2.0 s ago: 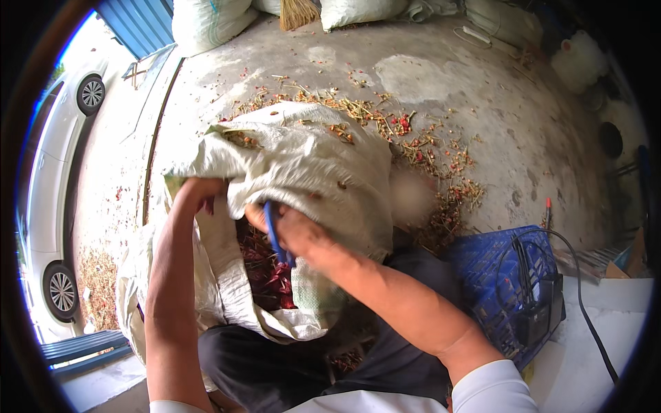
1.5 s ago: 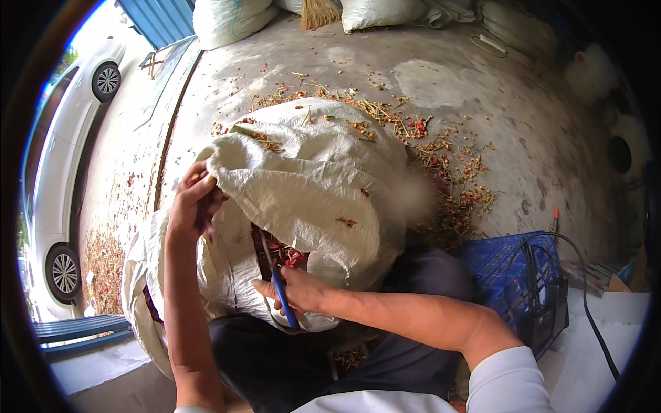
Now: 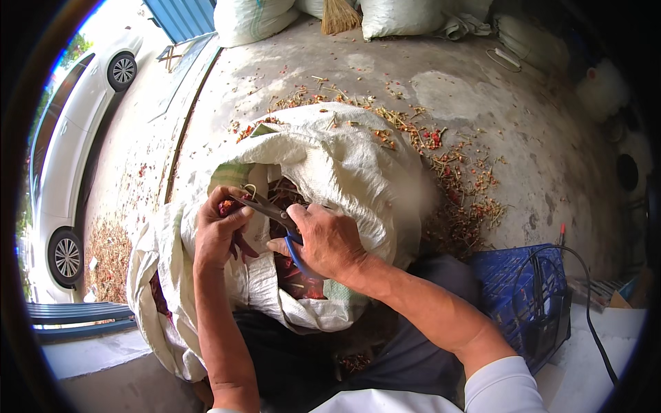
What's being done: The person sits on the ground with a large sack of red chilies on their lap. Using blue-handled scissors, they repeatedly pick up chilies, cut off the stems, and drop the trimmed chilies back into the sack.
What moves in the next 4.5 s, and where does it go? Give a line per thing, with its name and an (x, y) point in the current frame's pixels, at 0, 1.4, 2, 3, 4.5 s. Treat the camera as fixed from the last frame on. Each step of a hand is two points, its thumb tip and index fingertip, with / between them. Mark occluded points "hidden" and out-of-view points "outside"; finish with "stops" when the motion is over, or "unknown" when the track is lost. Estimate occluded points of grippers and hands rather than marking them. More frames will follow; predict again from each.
blue-handled scissors: (286, 223) (325, 178) (310, 210) (284, 223) (286, 219)
large white woven sack of chilies: (308, 217) (322, 218) (314, 216) stops
bunch of dried red chilies: (233, 219) (279, 220) (258, 239) (249, 243) (245, 214)
left hand: (251, 208)/(244, 197) (283, 229)/(283, 217) (270, 242)/(264, 233) (257, 243)/(256, 218) (257, 200)/(257, 193)
right hand: (273, 244)/(301, 220) (308, 188)/(341, 179) (294, 228)/(322, 224) (269, 235)/(287, 243) (271, 235)/(300, 215)

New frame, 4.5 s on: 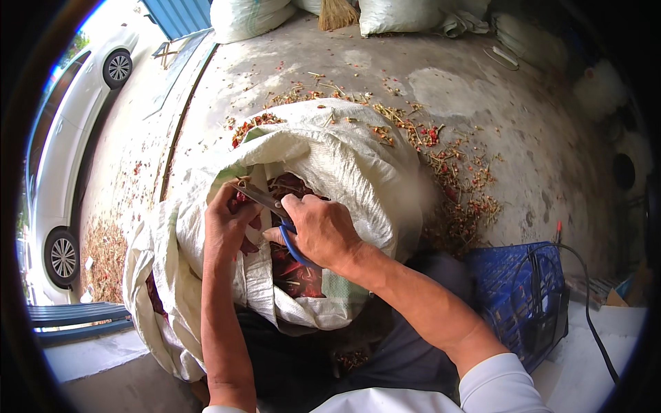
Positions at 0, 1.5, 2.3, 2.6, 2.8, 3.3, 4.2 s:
blue-handled scissors: (283, 217) (341, 152) (300, 200) (291, 215) (289, 221) (282, 215) (288, 210)
bunch of dried red chilies: (242, 212) (263, 225) (236, 210) (243, 211) (244, 214) (234, 207) (249, 213)
left hand: (254, 198)/(253, 190) (264, 223)/(267, 218) (242, 205)/(239, 196) (253, 207)/(249, 197) (257, 202)/(253, 192) (246, 195)/(241, 187) (264, 203)/(259, 192)
right hand: (268, 234)/(297, 213) (330, 137)/(315, 160) (278, 215)/(307, 202) (273, 233)/(306, 214) (272, 235)/(304, 220) (265, 231)/(284, 237) (274, 236)/(297, 196)

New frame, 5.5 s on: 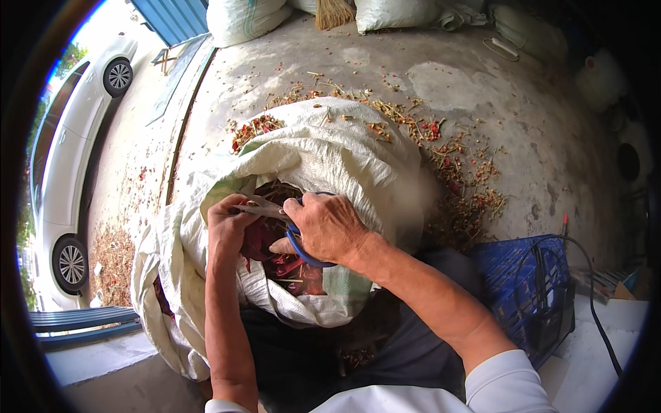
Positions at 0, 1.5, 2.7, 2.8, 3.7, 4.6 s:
blue-handled scissors: (289, 219) (282, 211) (298, 207) (299, 209) (339, 184) (310, 211)
bunch of dried red chilies: (249, 223) (237, 220) (151, 264) (146, 274) hidden hidden
left hand: (257, 211)/(256, 204) (239, 203)/(240, 193) (143, 245)/(142, 238) (134, 257)/(133, 251) (214, 206)/(210, 194) (270, 237)/(264, 222)
right hand: (276, 249)/(302, 214) (268, 241)/(289, 200) (280, 227)/(313, 210) (284, 231)/(314, 213) (326, 169)/(330, 168) (301, 233)/(323, 206)

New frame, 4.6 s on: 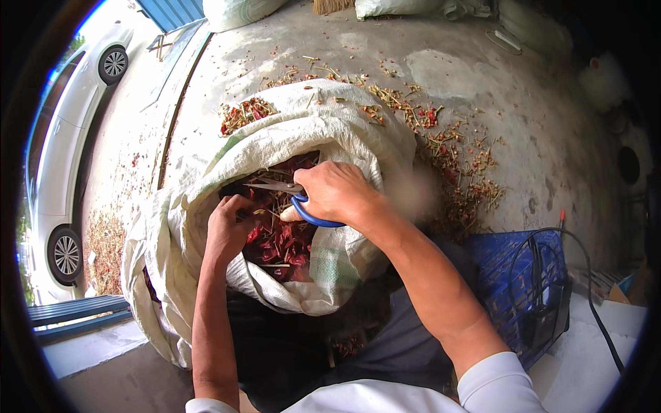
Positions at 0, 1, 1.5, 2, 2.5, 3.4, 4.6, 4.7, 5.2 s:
blue-handled scissors: (296, 194) (276, 200) (265, 207) (356, 107) (280, 203) (274, 220) (251, 212) (249, 214) (304, 151)
bunch of dried red chilies: (246, 214) (231, 188) (225, 191) (231, 205) (226, 191) (226, 193) (213, 176) (213, 176) (212, 193)
left hand: (256, 221)/(251, 206) (242, 192)/(239, 182) (242, 183)/(244, 175) (243, 200)/(244, 190) (243, 184)/(242, 180) (232, 190)/(234, 178) (219, 165)/(223, 155) (220, 164)/(224, 154) (227, 187)/(229, 175)
right hand: (287, 218)/(311, 189) (265, 220)/(286, 194) (250, 228)/(277, 206) (332, 97)/(321, 127) (266, 228)/(294, 198) (257, 242)/(291, 221) (232, 240)/(263, 213) (228, 235)/(260, 216) (280, 149)/(293, 159)

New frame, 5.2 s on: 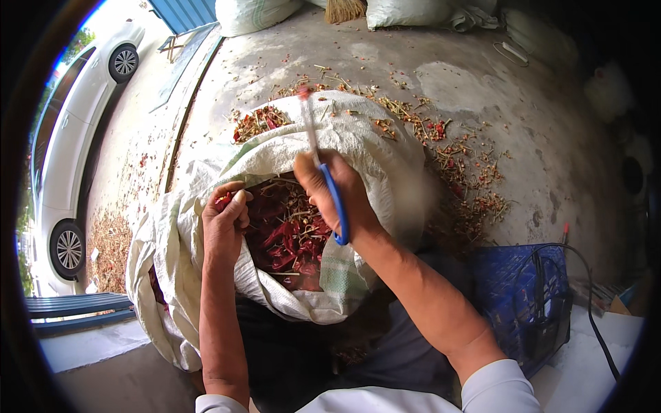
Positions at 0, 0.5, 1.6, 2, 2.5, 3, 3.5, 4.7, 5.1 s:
blue-handled scissors: (320, 165) (335, 164) (290, 199) (284, 203) (283, 210) (345, 143) (289, 211) (284, 198) (303, 183)
bunch of dried red chilies: (225, 201) hidden (217, 167) (234, 184) (233, 186) (228, 202) (233, 204) (239, 204) (243, 208)
left hand: (241, 195)/(243, 184) (279, 241)/(278, 230) (225, 169)/(222, 167) (248, 184)/(241, 172) (248, 185)/(246, 181) (243, 201)/(239, 194) (248, 196)/(246, 187) (257, 205)/(254, 204) (283, 267)/(284, 253)
right hand: (298, 162)/(308, 172) (331, 144)/(316, 178) (266, 224)/(304, 199) (269, 220)/(301, 197) (260, 230)/(290, 221) (351, 129)/(319, 143) (271, 233)/(300, 200) (264, 215)/(304, 202) (277, 193)/(314, 193)

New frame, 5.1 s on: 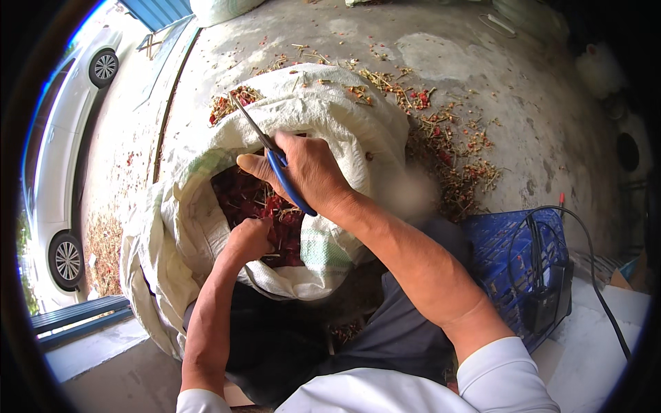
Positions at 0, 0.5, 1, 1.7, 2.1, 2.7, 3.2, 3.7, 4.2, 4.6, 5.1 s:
blue-handled scissors: (271, 152) (271, 157) (263, 172) (251, 188) (242, 189) (320, 89) (270, 125) (265, 138) (265, 181) (255, 198) (254, 204)
bunch of dried red chilies: (219, 187) (227, 192) (199, 183) (196, 179) (189, 181) (185, 192) hidden hidden hidden hidden hidden
left hand: (267, 245)/(266, 230) (233, 198)/(233, 189) (194, 173)/(194, 170) (215, 176)/(210, 164) (202, 172)/(200, 164) (185, 181)/(182, 172) (122, 278)/(105, 278) (251, 231)/(256, 220) (223, 192)/(224, 179) (223, 189)/(227, 185) (221, 186)/(224, 179)
right hand: (243, 165)/(283, 163) (246, 176)/(287, 167) (240, 189)/(274, 180) (237, 206)/(266, 187) (219, 211)/(248, 200) (349, 64)/(300, 79) (257, 118)/(252, 147) (239, 143)/(252, 160) (243, 200)/(270, 174) (245, 222)/(270, 190) (235, 225)/(266, 203)

